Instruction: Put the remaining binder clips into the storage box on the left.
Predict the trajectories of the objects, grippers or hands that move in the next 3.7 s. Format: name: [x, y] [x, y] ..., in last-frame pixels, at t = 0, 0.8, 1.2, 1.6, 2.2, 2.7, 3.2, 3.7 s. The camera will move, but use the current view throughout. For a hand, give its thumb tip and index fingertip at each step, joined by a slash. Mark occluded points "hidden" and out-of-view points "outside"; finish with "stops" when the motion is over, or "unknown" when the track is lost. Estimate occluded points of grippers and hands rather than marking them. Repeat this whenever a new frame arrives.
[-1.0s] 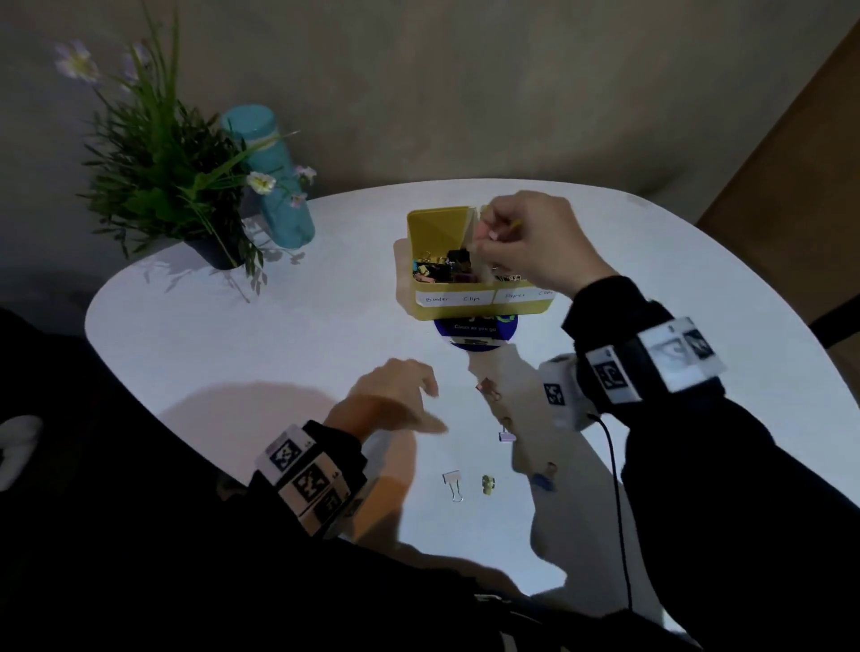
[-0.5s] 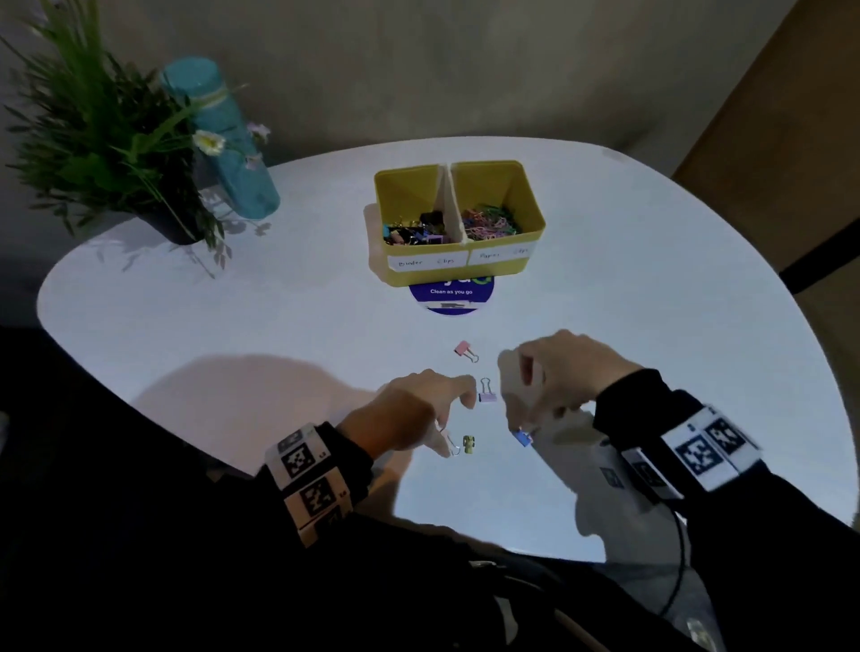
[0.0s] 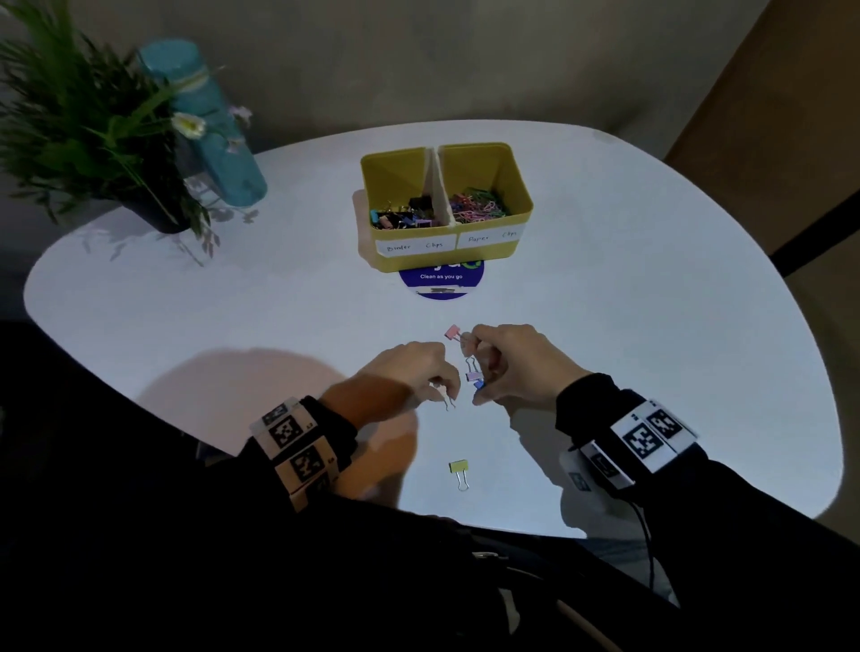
pink binder clip: [454, 333] [454, 333] [430, 340] [394, 253] hidden hidden hidden hidden
lilac binder clip: [473, 375] [473, 375] [473, 375] [440, 376] [510, 349] [473, 212] hidden hidden
yellow binder clip: [460, 470] [460, 470] [460, 470] [460, 470] [460, 470] [458, 481] [470, 427] hidden
left hand: [444, 393]/[454, 396] [449, 350]/[460, 327] [418, 335]/[420, 329] [410, 268]/[410, 254] [457, 383]/[465, 364] [457, 480]/[461, 471] [464, 420]/[455, 419] [404, 219]/[383, 219]
right hand: [477, 406]/[474, 363] [443, 395]/[460, 369] [441, 384]/[447, 373] [439, 394]/[441, 384] [509, 373]/[514, 359] [467, 229]/[468, 218] [446, 172]/[441, 159] [500, 189]/[499, 179]

